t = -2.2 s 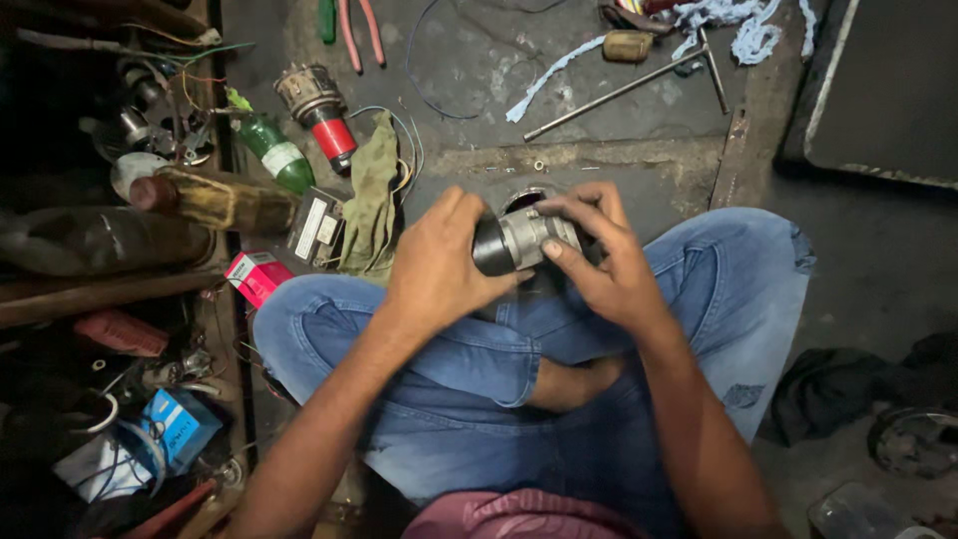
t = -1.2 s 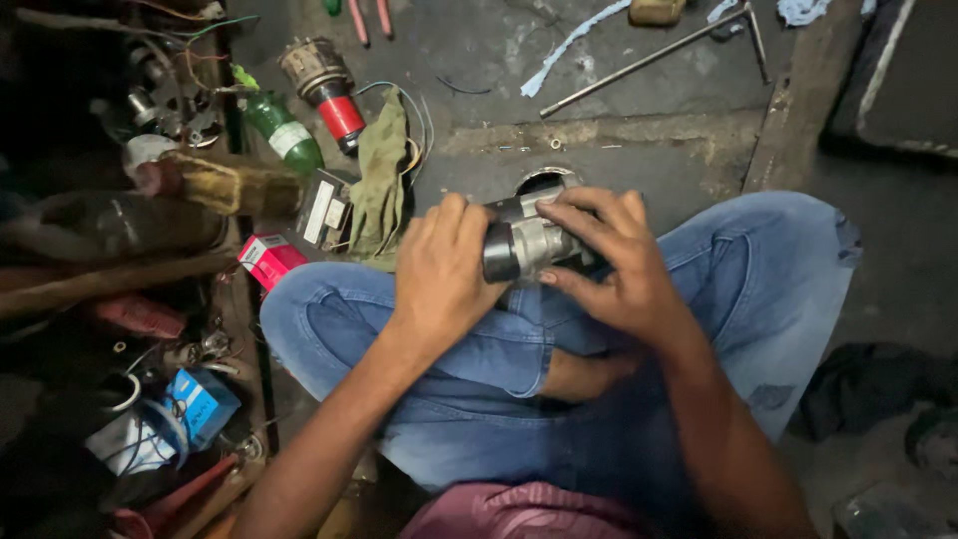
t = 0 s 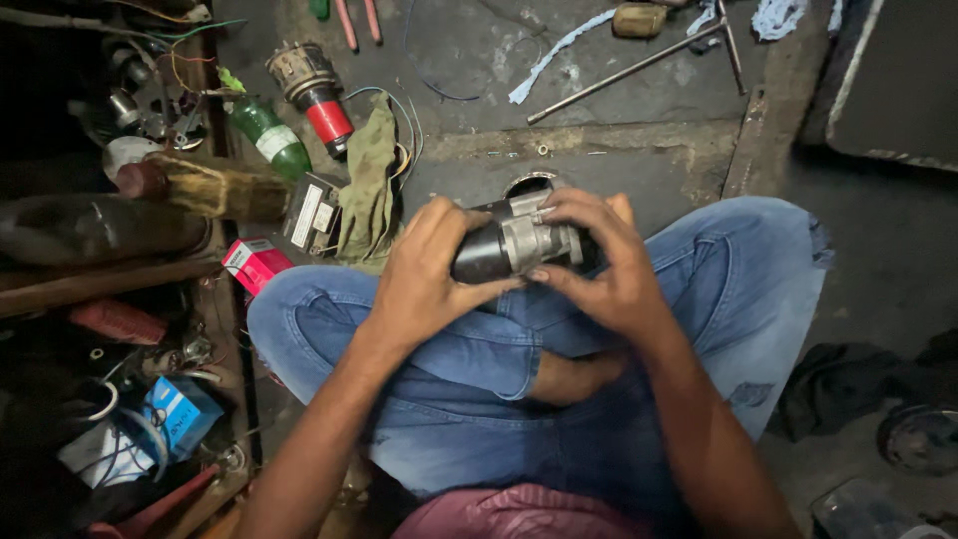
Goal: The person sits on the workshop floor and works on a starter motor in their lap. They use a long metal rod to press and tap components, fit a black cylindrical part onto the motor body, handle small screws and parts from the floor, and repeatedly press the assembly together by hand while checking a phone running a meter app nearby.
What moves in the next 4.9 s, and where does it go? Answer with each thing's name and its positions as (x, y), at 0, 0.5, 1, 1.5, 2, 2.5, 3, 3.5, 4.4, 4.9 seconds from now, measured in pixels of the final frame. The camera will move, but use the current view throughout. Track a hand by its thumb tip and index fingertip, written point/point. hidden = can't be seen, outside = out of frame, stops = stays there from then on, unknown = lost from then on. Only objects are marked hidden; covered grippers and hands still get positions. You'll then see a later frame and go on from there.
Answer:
left hand: (516, 285)/(487, 220) (521, 288)/(481, 222) (528, 281)/(491, 209) (528, 285)/(487, 227) (527, 285)/(484, 222) (491, 278)/(480, 223) (513, 289)/(480, 231) stops
right hand: (533, 279)/(550, 216) (536, 274)/(550, 214) (544, 260)/(552, 211) (553, 228)/(552, 214) (552, 240)/(549, 226) (551, 245)/(549, 227) stops

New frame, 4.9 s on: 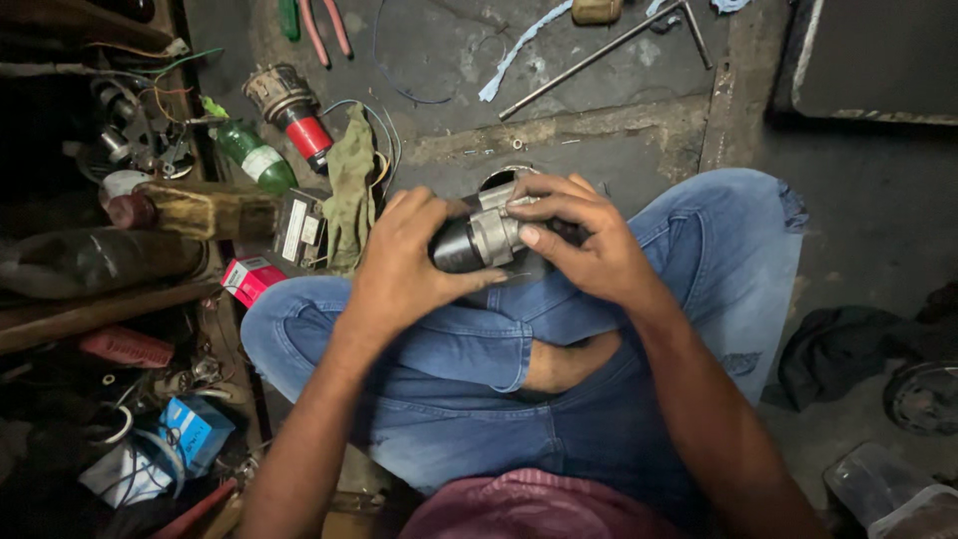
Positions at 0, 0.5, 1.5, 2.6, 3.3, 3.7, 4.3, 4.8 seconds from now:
black and silver starter motor: (479, 235) (485, 236) (507, 214) stops
metal T-handle socket wrench: (596, 57) (596, 57) (603, 52) (807, 96) (688, 133) (662, 114) (665, 102) (657, 95)
left hand: (498, 279)/(465, 216) (498, 282)/(474, 208) (527, 250)/(501, 194) (544, 246)/(515, 188) (543, 248)/(509, 195) (548, 240)/(513, 183) (544, 240)/(506, 189) (538, 239)/(494, 191)
right hand: (525, 239)/(518, 212) (533, 240)/(524, 214) (598, 11)/(626, 31) (880, 72)/(872, 46) (757, 104)/(743, 80) (723, 76)/(699, 43) (720, 52)/(702, 67) (712, 60)/(695, 49)

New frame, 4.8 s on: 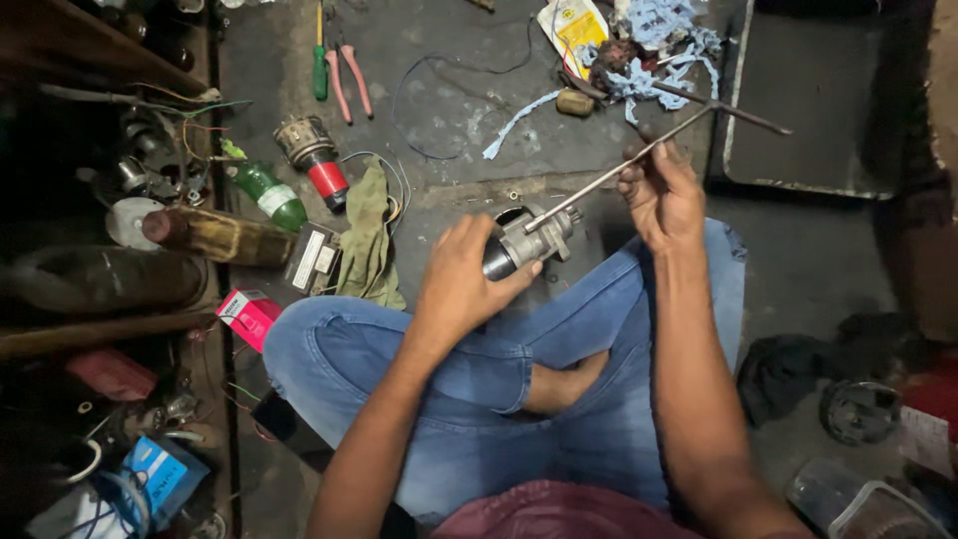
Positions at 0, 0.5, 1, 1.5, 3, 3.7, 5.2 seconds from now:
black and silver starter motor: (513, 247) (509, 250) (505, 245) (514, 243) (522, 234) stops
metal T-handle socket wrench: (621, 166) (606, 166) (625, 186) (660, 211) (665, 183) stops
left hand: (536, 272)/(497, 231) (531, 277)/(497, 234) (515, 277)/(496, 228) (548, 258)/(499, 227) (546, 241)/(510, 217) (549, 245)/(515, 217) (549, 238)/(504, 183)
right hand: (662, 142)/(649, 133) (637, 136)/(650, 124) (653, 174)/(742, 153) (791, 203)/(790, 190) (806, 160)/(794, 171) (813, 158)/(795, 169) (795, 206)/(801, 153)

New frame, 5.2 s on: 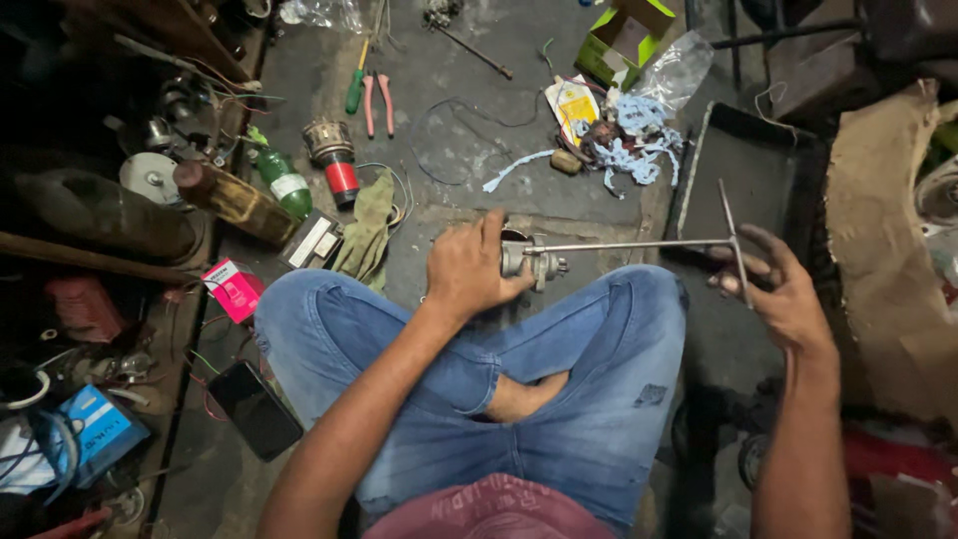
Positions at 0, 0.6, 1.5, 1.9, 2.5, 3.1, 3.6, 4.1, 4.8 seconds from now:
metal T-handle socket wrench: (632, 246) (619, 257) (620, 261) (623, 258) (622, 263) stops
left hand: (528, 267)/(498, 213) (522, 263)/(498, 218) (523, 267)/(499, 221) (525, 269)/(506, 226) (502, 288)/(507, 244) (498, 284)/(509, 242) (499, 283)/(509, 242) (501, 285)/(509, 246) (495, 277)/(510, 246)
right hand: (729, 279)/(735, 238) (727, 238)/(723, 264) (722, 267)/(716, 284) (734, 266)/(718, 246) (719, 252)/(712, 283) (720, 286)/(716, 281) (716, 280)/(721, 260) (721, 281)/(720, 298) (726, 283)/(726, 261)

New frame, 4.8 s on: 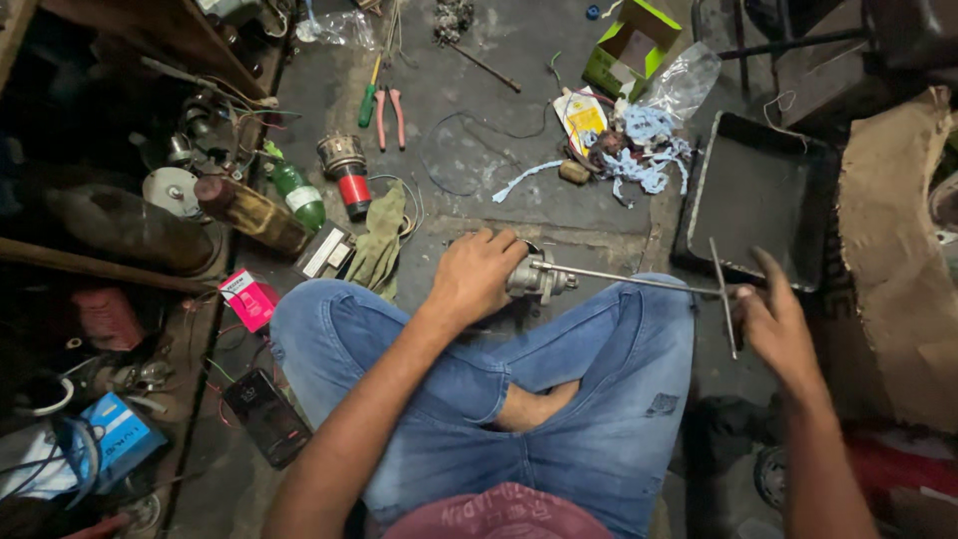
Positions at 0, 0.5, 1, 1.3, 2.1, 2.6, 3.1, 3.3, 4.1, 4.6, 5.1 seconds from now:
black and silver starter motor: (519, 274) (518, 272) (520, 267) (519, 271) (510, 264) (509, 264) (505, 265) (512, 272) (498, 258) stops
metal T-handle socket wrench: (629, 279) (632, 270) (640, 261) (640, 264) (644, 267) (640, 264) (623, 211) (570, 199) (546, 188) stops
left hand: (504, 286)/(519, 255) (509, 287)/(522, 248) (508, 268)/(526, 238) (512, 265)/(528, 244) (532, 274)/(535, 245) (531, 271)/(537, 246) (547, 295)/(547, 216) (543, 281)/(537, 203) (280, 455)/(260, 449) (279, 429)/(253, 423) (273, 451)/(257, 446)
right hand: (738, 291)/(738, 269) (730, 282)/(726, 275) (740, 249)/(740, 278) (753, 255)/(731, 279) (751, 250)/(731, 282) (744, 236)/(735, 276) (700, 172)/(703, 207) (623, 205)/(654, 185) (507, 280)/(514, 232) stops

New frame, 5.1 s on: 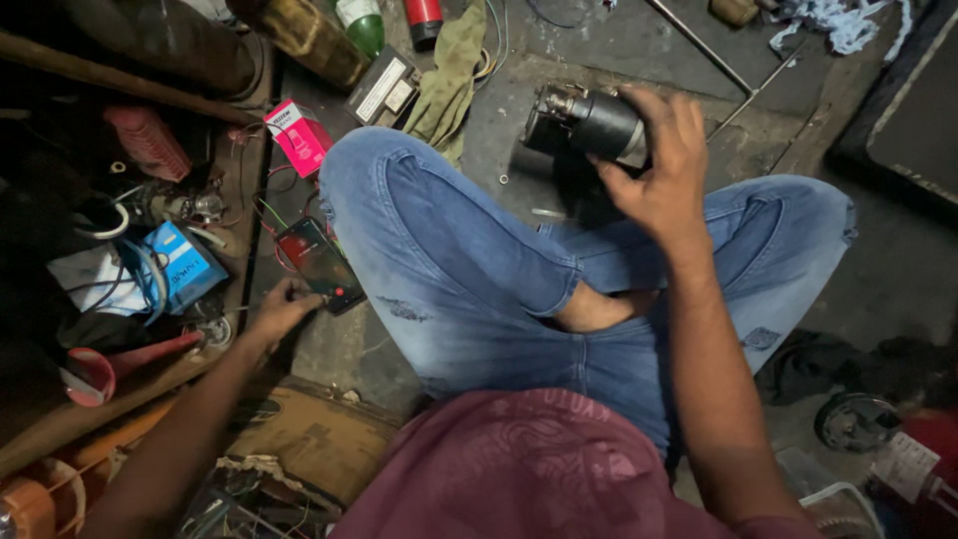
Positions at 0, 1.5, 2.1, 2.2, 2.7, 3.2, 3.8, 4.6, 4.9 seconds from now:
black and silver starter motor: (599, 129) (627, 149) (635, 165) (631, 163) (625, 157) (625, 146) stops
tangle of light blue cloth strips: (838, 21) (838, 21) outside outside outside outside outside stops
long thin metal bolt: hidden hidden hidden hidden hidden (798, 142) (760, 122) (700, 88) (698, 89)
left hand: (330, 291)/(316, 284) (618, 185)/(651, 108) (619, 223)/(638, 147) (630, 227)/(642, 148) (642, 214)/(657, 138) (646, 110)/(664, 92) (698, 52)/(676, 36) (690, 36)/(667, 37) (687, 45)/(670, 29)
right hand: (597, 155)/(630, 91) (679, 162)/(710, 91) (877, 21)/outside (880, 8)/(908, 4) (903, 14)/(913, 10) (843, 48)/(854, 30) (704, 76)/(712, 55) (798, 67)/(780, 48) (811, 57)/(786, 30)

